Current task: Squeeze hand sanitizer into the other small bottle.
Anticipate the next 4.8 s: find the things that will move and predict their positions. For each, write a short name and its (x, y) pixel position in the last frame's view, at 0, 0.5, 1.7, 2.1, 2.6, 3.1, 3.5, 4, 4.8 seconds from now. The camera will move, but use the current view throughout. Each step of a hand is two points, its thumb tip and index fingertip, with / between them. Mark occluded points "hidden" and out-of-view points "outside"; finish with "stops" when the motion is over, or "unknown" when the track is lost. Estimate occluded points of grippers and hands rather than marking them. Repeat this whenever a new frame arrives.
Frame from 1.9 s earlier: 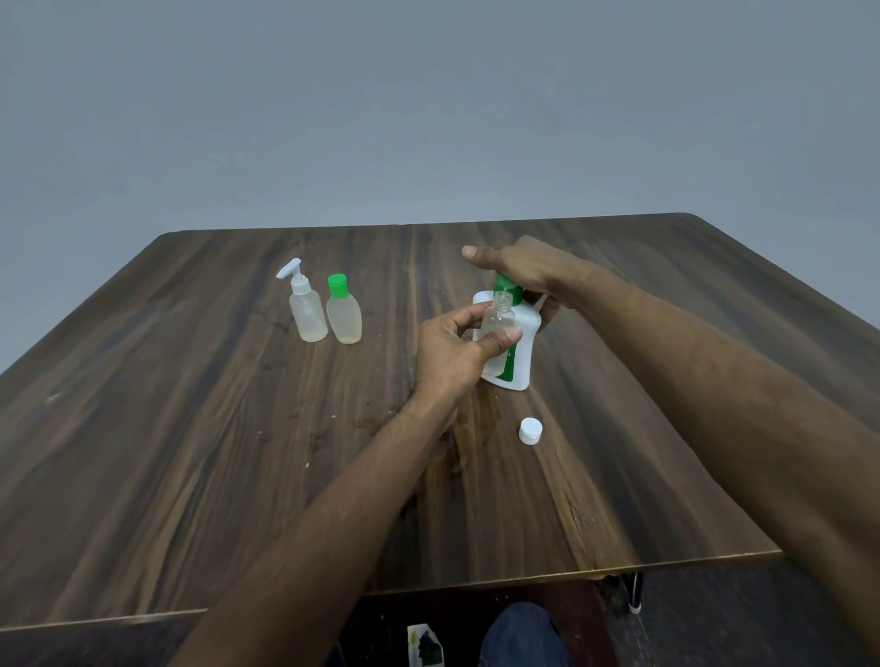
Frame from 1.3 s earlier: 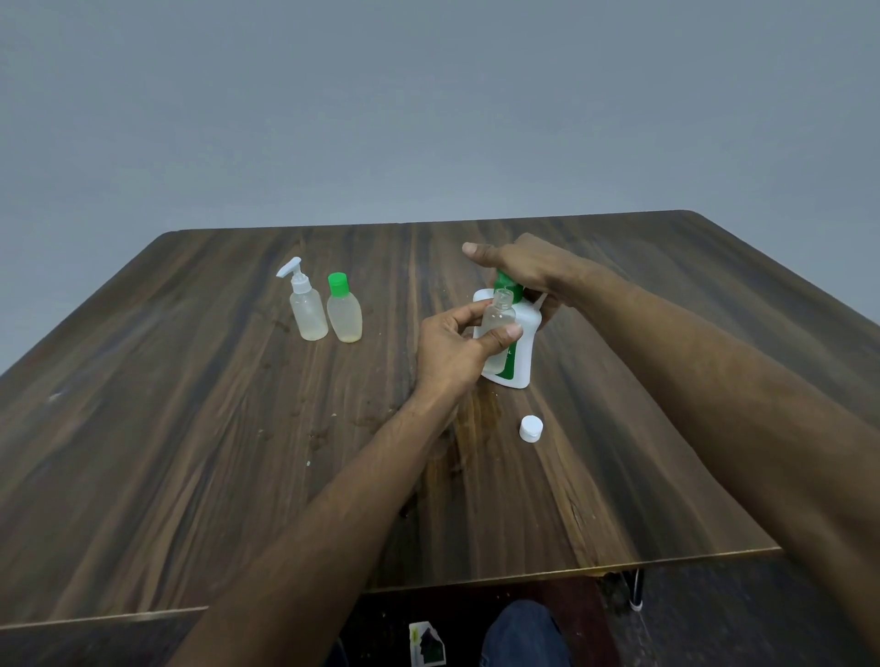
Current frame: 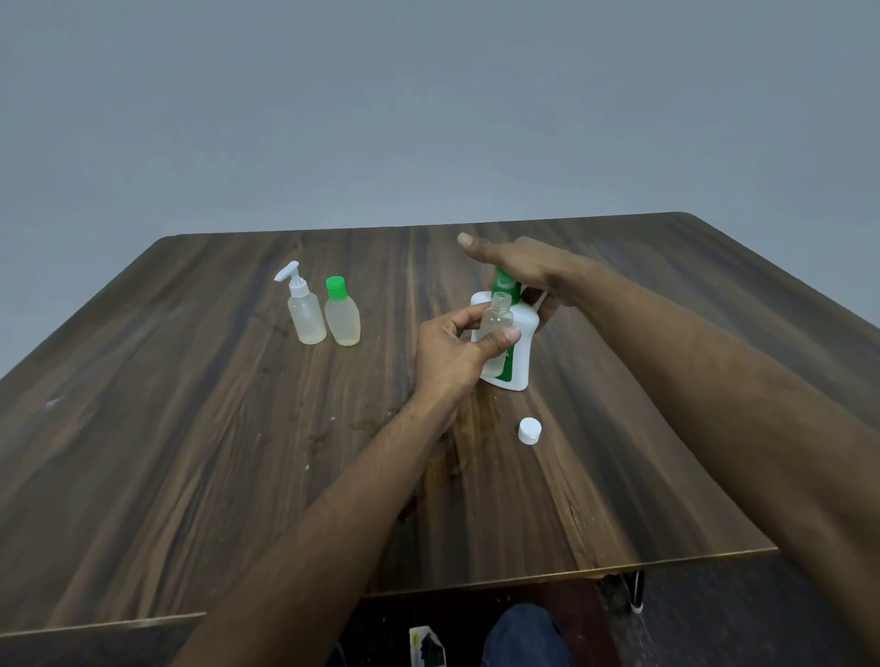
right hand: (457, 236)/(488, 289) (458, 246)/(488, 291) (466, 243)/(487, 287) (475, 258)/(490, 292) (471, 254)/(489, 290) (464, 250)/(488, 289) (457, 238)/(486, 281) (455, 235)/(485, 285) (458, 246)/(488, 289)

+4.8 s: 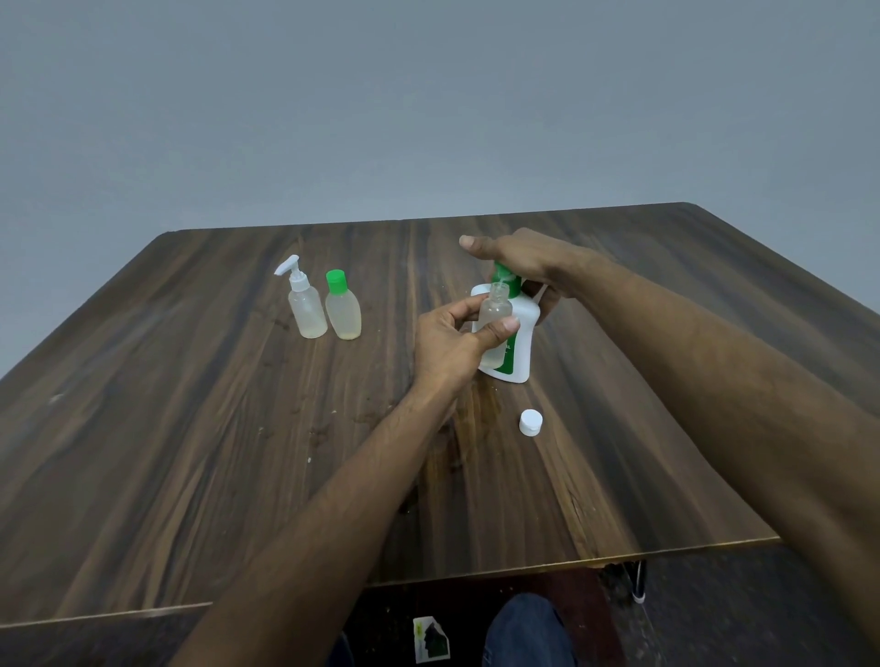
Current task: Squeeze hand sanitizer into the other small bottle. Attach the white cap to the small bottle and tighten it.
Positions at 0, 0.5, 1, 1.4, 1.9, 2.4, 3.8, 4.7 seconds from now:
small clear plastic bottle: (495, 325) (494, 324) (493, 324) (492, 324) (494, 324) (493, 324) (440, 424) (436, 449)
left hand: (515, 320)/(497, 296) (514, 321)/(496, 297) (514, 320)/(496, 295) (514, 322)/(495, 298) (513, 320)/(494, 297) (513, 321)/(494, 298) (468, 419)/(448, 382) (467, 445)/(449, 409)
right hand: (458, 238)/(489, 281) (455, 231)/(487, 277) (456, 227)/(486, 277) (457, 224)/(488, 282) (458, 230)/(491, 281) (456, 237)/(492, 280) (497, 415)/(508, 419) (416, 406)/(470, 411)

